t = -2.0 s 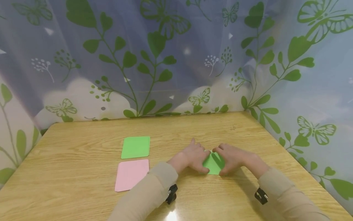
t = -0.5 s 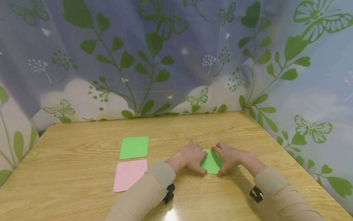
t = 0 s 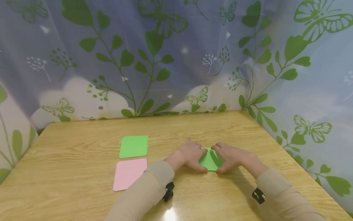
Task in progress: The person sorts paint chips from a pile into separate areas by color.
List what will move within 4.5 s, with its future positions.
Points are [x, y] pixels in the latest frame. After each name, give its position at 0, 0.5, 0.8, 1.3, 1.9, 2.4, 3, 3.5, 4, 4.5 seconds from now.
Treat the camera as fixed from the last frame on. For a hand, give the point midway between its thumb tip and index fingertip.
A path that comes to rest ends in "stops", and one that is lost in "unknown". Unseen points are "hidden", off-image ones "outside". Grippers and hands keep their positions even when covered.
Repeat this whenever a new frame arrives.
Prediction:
green square paint chip: [211, 159] [202, 152] [187, 147] [153, 143] [134, 145] stops
left hand: [204, 159] [194, 153] [181, 149] [148, 146] [131, 145] [135, 143] [168, 143] [192, 153] [202, 158] [203, 159]
right hand: [213, 157] [204, 149] [190, 145] [161, 142] [144, 144] [149, 144] [189, 143] [209, 156] stops

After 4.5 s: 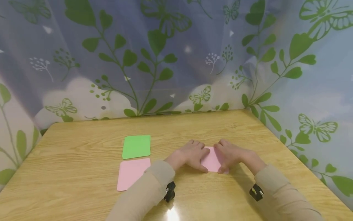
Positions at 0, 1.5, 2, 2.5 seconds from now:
pink square paint chip: [213, 160] [198, 155] [163, 159] [131, 173]
left hand: [206, 159] [195, 153] [164, 156] [136, 170]
right hand: [214, 157] [201, 150] [172, 153] [145, 165]

